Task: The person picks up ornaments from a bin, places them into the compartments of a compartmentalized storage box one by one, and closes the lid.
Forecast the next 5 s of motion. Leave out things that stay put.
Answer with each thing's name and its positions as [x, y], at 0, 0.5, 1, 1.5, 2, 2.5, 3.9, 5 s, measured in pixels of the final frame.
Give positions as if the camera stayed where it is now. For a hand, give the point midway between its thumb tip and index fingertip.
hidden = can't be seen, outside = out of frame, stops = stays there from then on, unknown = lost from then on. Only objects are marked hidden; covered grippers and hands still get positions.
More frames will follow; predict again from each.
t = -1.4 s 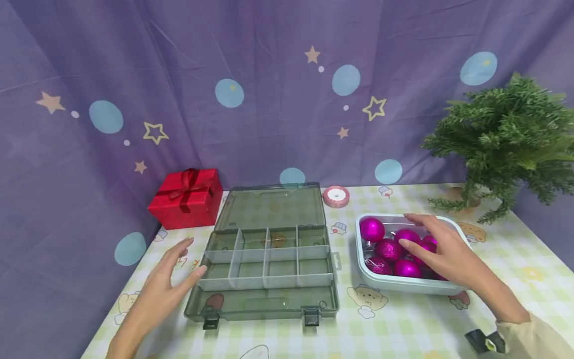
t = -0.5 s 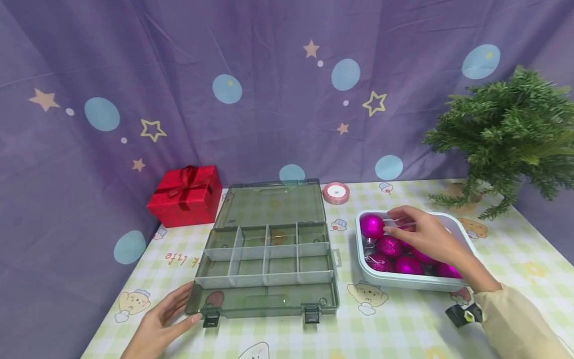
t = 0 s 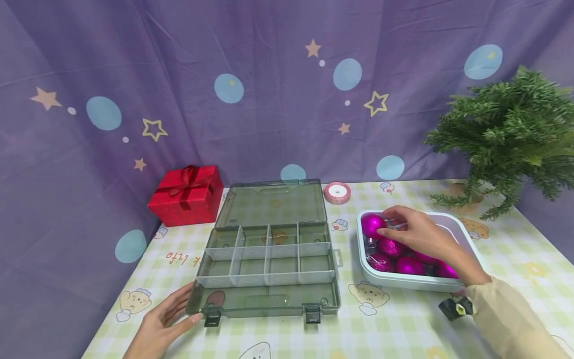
smooth magenta ball ornament: [373, 227] [373, 226] [374, 226] [379, 221] [371, 217] [353, 213] [312, 239] [312, 239]
right hand: [372, 224] [368, 226] [367, 225] [374, 220] [366, 216] [348, 212] [315, 219] [375, 217]

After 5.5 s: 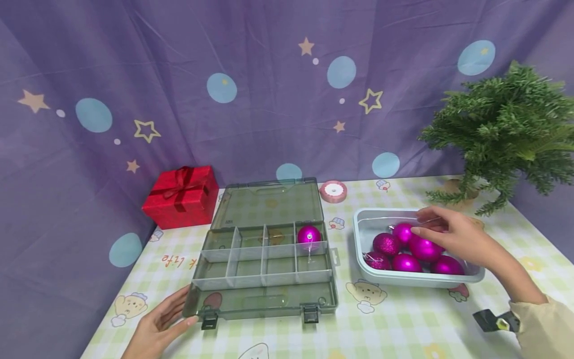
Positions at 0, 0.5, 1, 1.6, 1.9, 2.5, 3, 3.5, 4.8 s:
smooth magenta ball ornament: [425, 247] [425, 247] [424, 247] [421, 242] [411, 233] [382, 219] [353, 212] [328, 208] [287, 219]
right hand: [407, 224] [417, 238] [412, 246] [411, 238] [404, 231] [374, 217] [346, 211] [320, 207] [280, 218]

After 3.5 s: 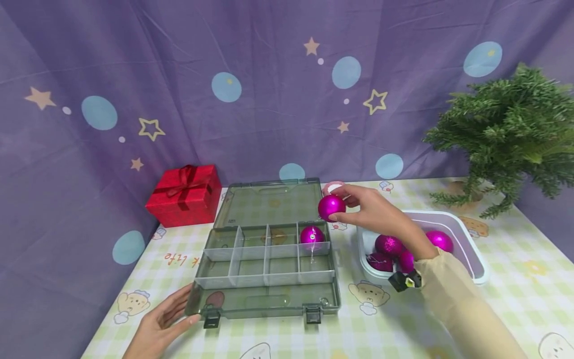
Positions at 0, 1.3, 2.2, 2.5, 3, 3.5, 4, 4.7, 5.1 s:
smooth magenta ball ornament: [332, 208] [290, 219] [285, 239] stops
right hand: [324, 207] [283, 218] [294, 215] [313, 214] [348, 215] [384, 219] [403, 228] [400, 232] [397, 235]

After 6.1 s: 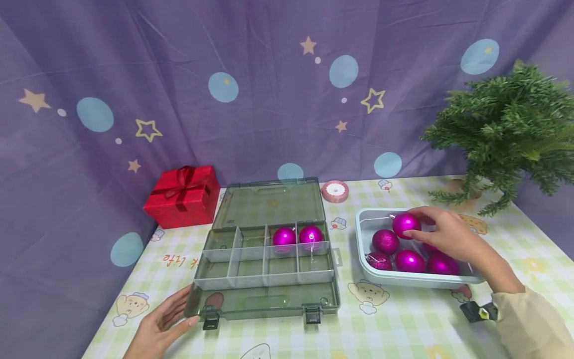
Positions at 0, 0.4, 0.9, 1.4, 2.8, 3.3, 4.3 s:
smooth magenta ball ornament: [406, 226] [399, 220] [378, 213] [351, 209] [291, 213] [273, 219] [254, 241]
right hand: [399, 224] [393, 216] [373, 210] [346, 206] [282, 212] [264, 217] [254, 219]

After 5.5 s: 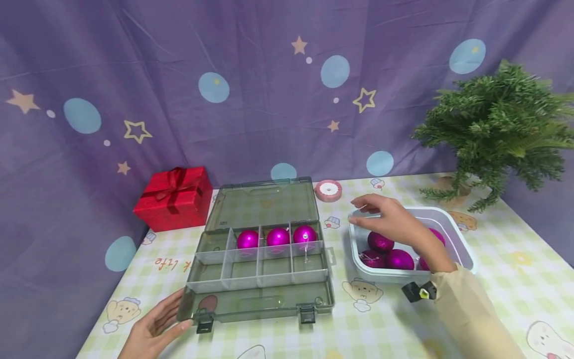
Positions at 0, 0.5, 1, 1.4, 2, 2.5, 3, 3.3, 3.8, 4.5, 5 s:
glittery magenta ball ornament: [380, 241] [380, 241] [380, 241] [380, 241] [380, 239] [380, 228] [372, 220] [363, 220] [340, 223] [317, 236] [310, 260]
right hand: [345, 213] [368, 224] [372, 232] [370, 238] [370, 238] [373, 226] [367, 216] [357, 216] [334, 220] [309, 234] [305, 239]

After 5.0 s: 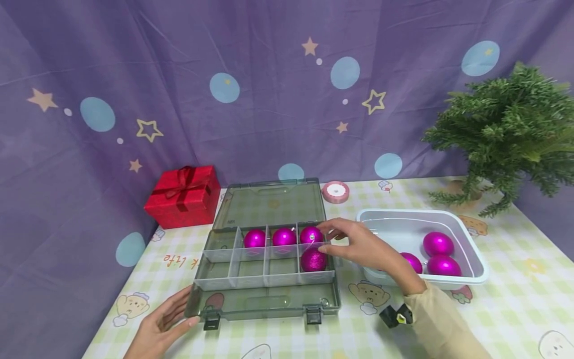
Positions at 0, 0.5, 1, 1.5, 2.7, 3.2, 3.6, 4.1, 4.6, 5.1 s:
glittery magenta ball ornament: [379, 263] [379, 263] [379, 263] [379, 263] [379, 262] [379, 258] [382, 247] [380, 234] [363, 230] [343, 232]
right hand: [312, 240] [323, 236] [344, 232] [368, 237] [367, 259] [369, 255] [376, 242] [375, 227] [357, 226] [337, 227]

